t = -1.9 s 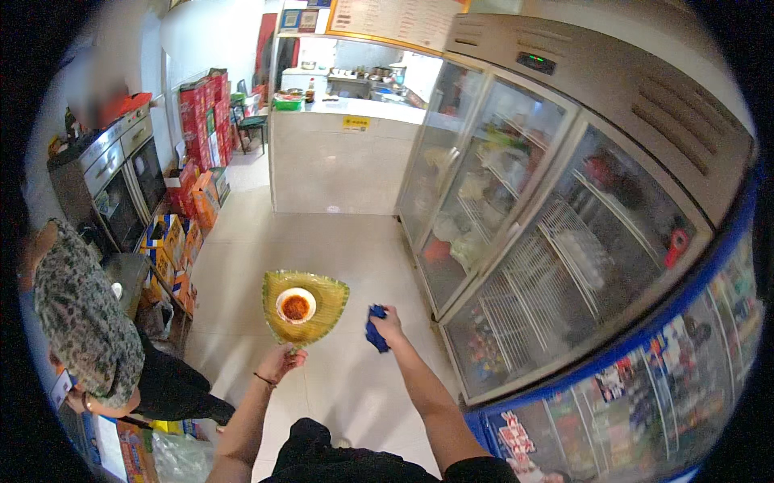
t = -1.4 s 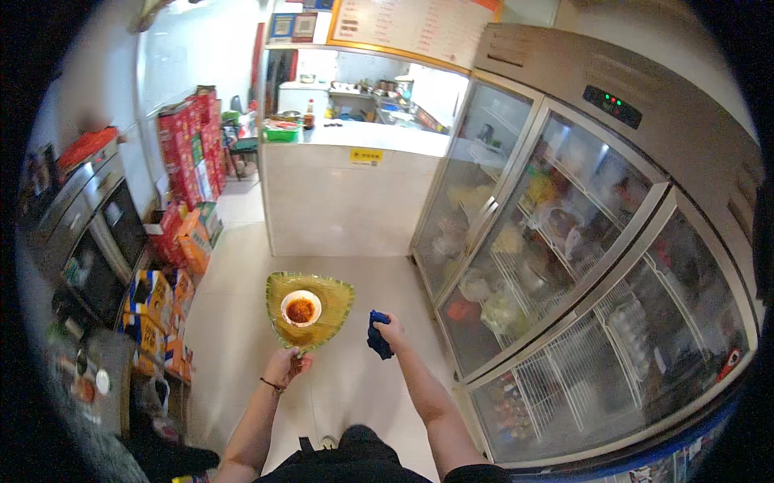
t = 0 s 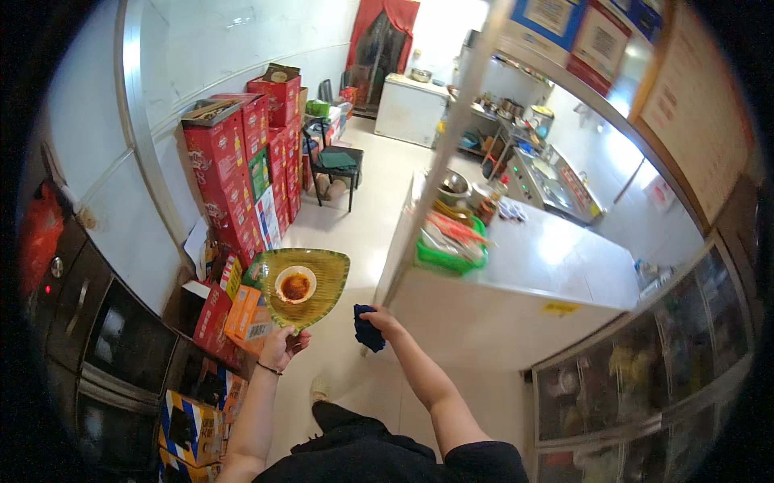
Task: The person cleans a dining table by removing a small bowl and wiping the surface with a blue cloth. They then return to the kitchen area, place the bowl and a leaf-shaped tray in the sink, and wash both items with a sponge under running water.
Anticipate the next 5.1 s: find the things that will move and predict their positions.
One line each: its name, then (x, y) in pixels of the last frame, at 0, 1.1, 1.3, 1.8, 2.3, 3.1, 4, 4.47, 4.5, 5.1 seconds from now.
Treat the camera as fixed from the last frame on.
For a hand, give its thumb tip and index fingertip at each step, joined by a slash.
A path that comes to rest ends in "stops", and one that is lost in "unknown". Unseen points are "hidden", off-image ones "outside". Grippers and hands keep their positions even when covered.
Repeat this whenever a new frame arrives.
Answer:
yellow-green leaf-shaped tray: (301, 284) (372, 142) (395, 138) (439, 131) (498, 151) (531, 160) (505, 136) (496, 131) (496, 131) (488, 145)
small white sauce bowl: (295, 285) (369, 130) (394, 125) (438, 118) (498, 136) (533, 145) (506, 126) (497, 123) (497, 123) (494, 140)
dark blue cloth: (368, 330) (385, 196) (410, 183) (446, 186) (492, 211) (554, 204) stops
left hand: (291, 328)/(300, 331) (353, 155)/(357, 159) (375, 146)/(379, 150) (421, 135)/(423, 139) (481, 151)/(482, 155) (519, 161)/(520, 164) (497, 139)/(498, 141) (488, 131)/(489, 134) (488, 131)/(488, 134) (482, 144)/(482, 147)
right hand: (359, 316)/(359, 312) (391, 181)/(392, 182) (417, 171)/(417, 171) (455, 176)/(453, 177) (502, 207)/(500, 208) (560, 185)/(560, 188) (508, 142)/(508, 143) (498, 135)/(497, 137) (497, 135)/(497, 136) (493, 152)/(492, 152)

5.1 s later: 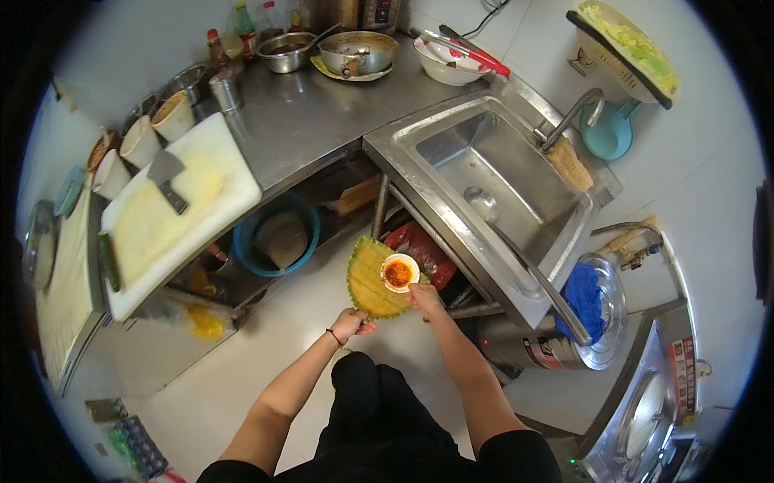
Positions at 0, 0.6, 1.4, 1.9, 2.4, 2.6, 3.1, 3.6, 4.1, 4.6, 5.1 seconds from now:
yellow-green leaf-shaped tray: (381, 281) (382, 266) (384, 266) (359, 243) (404, 174) (428, 154) (440, 112) (426, 100) (426, 93) stops
small white sauce bowl: (399, 273) (427, 250) (420, 254) (397, 217) (450, 208) (443, 194) stops
left hand: (365, 313)/(370, 318) (363, 296)/(367, 301) (373, 297)/(376, 301) (333, 311)/(344, 319) (334, 273)/(349, 281) (353, 249)/(367, 261) (402, 173)/(411, 181) (385, 140)/(399, 150) (535, 154)/(535, 159) (549, 156)/(567, 162) (551, 196)/(552, 207)
right hand: (410, 285)/(410, 295) (437, 255)/(439, 253) (418, 273)/(421, 278) (413, 241)/(402, 258) (457, 220)/(459, 224) (461, 197)/(462, 207) (500, 131)/(531, 147) (510, 165)/(506, 171) (518, 187)/(526, 185) (535, 175)/(548, 183) (529, 248)/(535, 267)

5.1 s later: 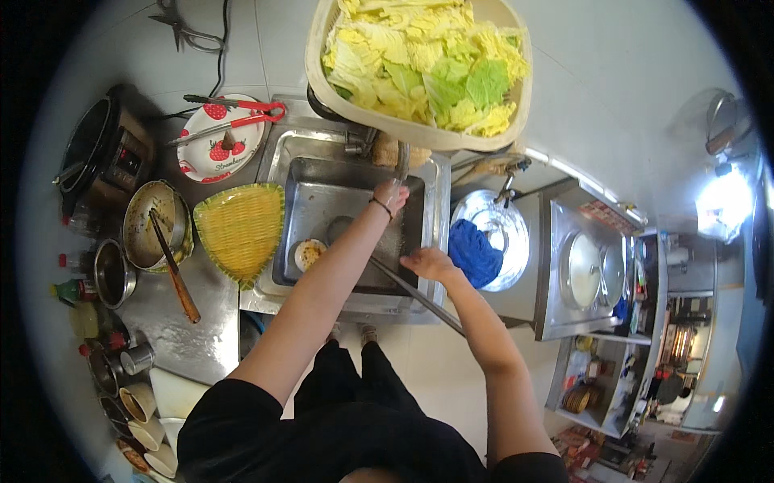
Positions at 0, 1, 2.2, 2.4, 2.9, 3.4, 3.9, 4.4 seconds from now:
yellow-green leaf-shaped tray: (241, 229) (241, 229) (246, 221) (239, 221) (253, 218) (363, 217) (375, 212) (380, 216)
long steel ladle: (402, 283) (444, 255) (447, 269) (454, 271) (525, 277) (507, 264) (514, 263) (514, 263)
left hand: (395, 178)/(401, 183) (339, 170)/(326, 166) (244, 246)/(220, 259) (236, 249)/(226, 260) (255, 251)/(259, 249) (333, 241)/(337, 242) (343, 238)/(343, 237) (352, 245)/(352, 243)
right hand: (401, 262)/(415, 262) (492, 286)/(492, 280) (482, 313)/(486, 309) (488, 310)/(491, 300) (510, 337)/(514, 338) (498, 298)/(495, 301) (469, 251)/(465, 235) (475, 229)/(481, 216)

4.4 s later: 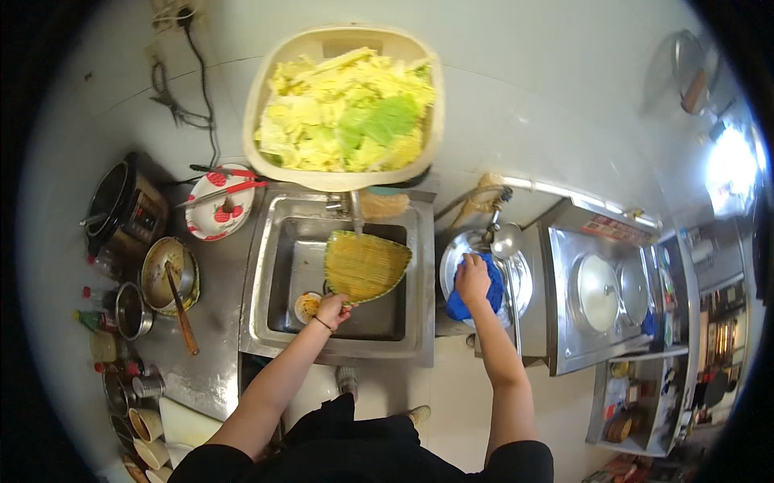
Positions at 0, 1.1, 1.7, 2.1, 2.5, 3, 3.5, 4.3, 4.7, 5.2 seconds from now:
yellow-green leaf-shaped tray: (363, 266) (355, 274) (336, 260) (346, 273) (356, 280) (347, 275) (337, 271) (345, 265) (356, 249) (360, 261)
tan loofah sponge: (385, 205) (350, 227) (330, 290) (335, 261) (336, 253) (343, 246) (349, 251) (322, 273) (349, 266) (382, 256)
left hand: (342, 296)/(343, 294) (334, 301)/(336, 296) (309, 281)/(309, 280) (328, 284)/(330, 290) (334, 289)/(335, 300) (319, 291)/(319, 294) (308, 288)/(307, 290) (312, 283)/(312, 284) (349, 260)/(335, 263) (365, 236)/(361, 227)
right hand: (462, 267)/(466, 253) (362, 236)/(361, 221) (337, 294)/(328, 293) (342, 266)/(338, 253) (341, 264)/(340, 246) (345, 260)/(352, 248) (359, 259)/(358, 245) (328, 277)/(328, 267) (361, 245)/(354, 243) (369, 264)/(365, 259)

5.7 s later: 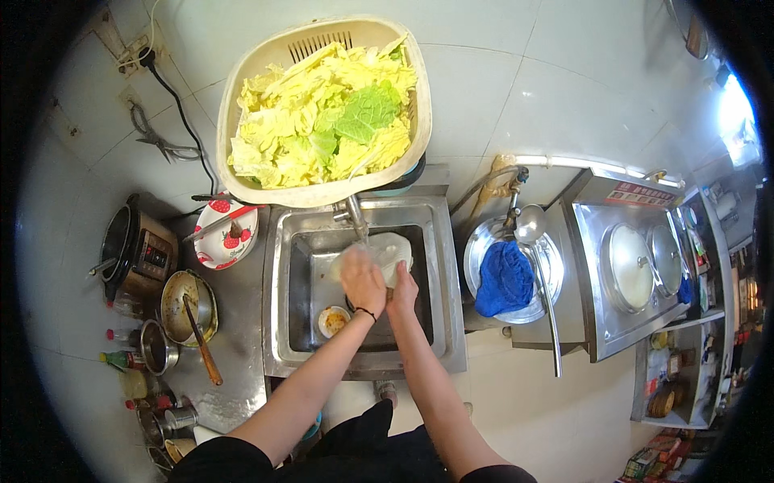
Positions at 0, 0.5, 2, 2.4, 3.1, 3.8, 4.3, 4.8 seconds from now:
yellow-green leaf-shaped tray: (379, 260) (357, 264) (363, 293) (360, 291) (351, 285) (356, 289) (352, 280) (341, 274)
tan loofah sponge: (389, 280) (378, 296) (341, 255) (336, 259) (385, 281) (393, 266) (349, 281) (375, 275)
left hand: (377, 266)/(362, 256) (357, 261)/(355, 258) (366, 290)/(364, 290) (364, 293)/(364, 294) (352, 303)/(354, 300) (343, 291)/(347, 288) (338, 268)/(345, 273) (324, 268)/(332, 269)
right hand: (404, 263)/(395, 262) (389, 264)/(380, 263) (349, 251)/(342, 241) (346, 257)/(338, 251) (391, 262)/(391, 261) (387, 247)/(383, 250) (358, 279)/(356, 269) (384, 282)/(386, 266)

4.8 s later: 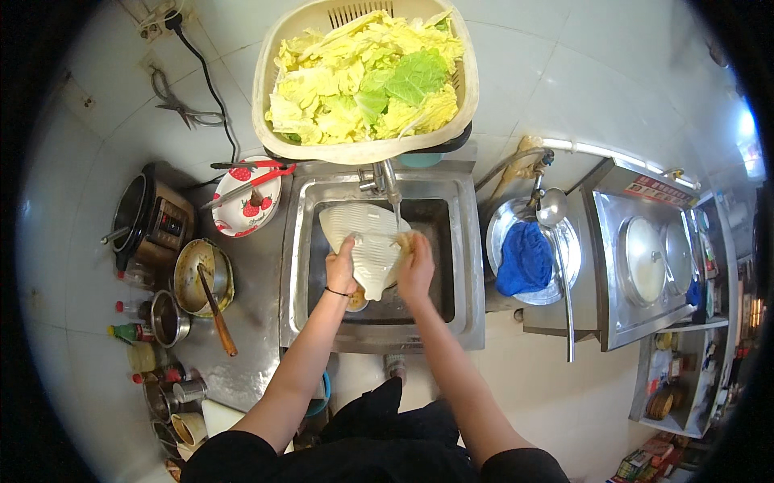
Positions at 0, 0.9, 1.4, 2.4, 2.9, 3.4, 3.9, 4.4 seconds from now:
yellow-green leaf-shaped tray: (368, 243) (411, 242) (419, 258) (425, 238) (408, 248) (382, 231) (376, 245) (366, 233)
tan loofah sponge: (402, 246) (440, 279) (442, 293) (466, 268) (412, 269) (362, 266) (377, 209) (381, 254)
left hand: (352, 236)/(358, 238) (391, 234)/(384, 243) (413, 212)/(406, 206) (387, 277)/(379, 250) (408, 286)/(393, 280) (375, 284)/(381, 281) (371, 296)/(386, 288) (375, 281)/(377, 277)
right hand: (411, 253)/(414, 237) (442, 229)/(436, 242) (439, 243)/(440, 261) (472, 221)/(461, 227) (409, 226)/(417, 234) (368, 266)/(359, 255) (382, 213)/(383, 200) (383, 265)/(378, 250)

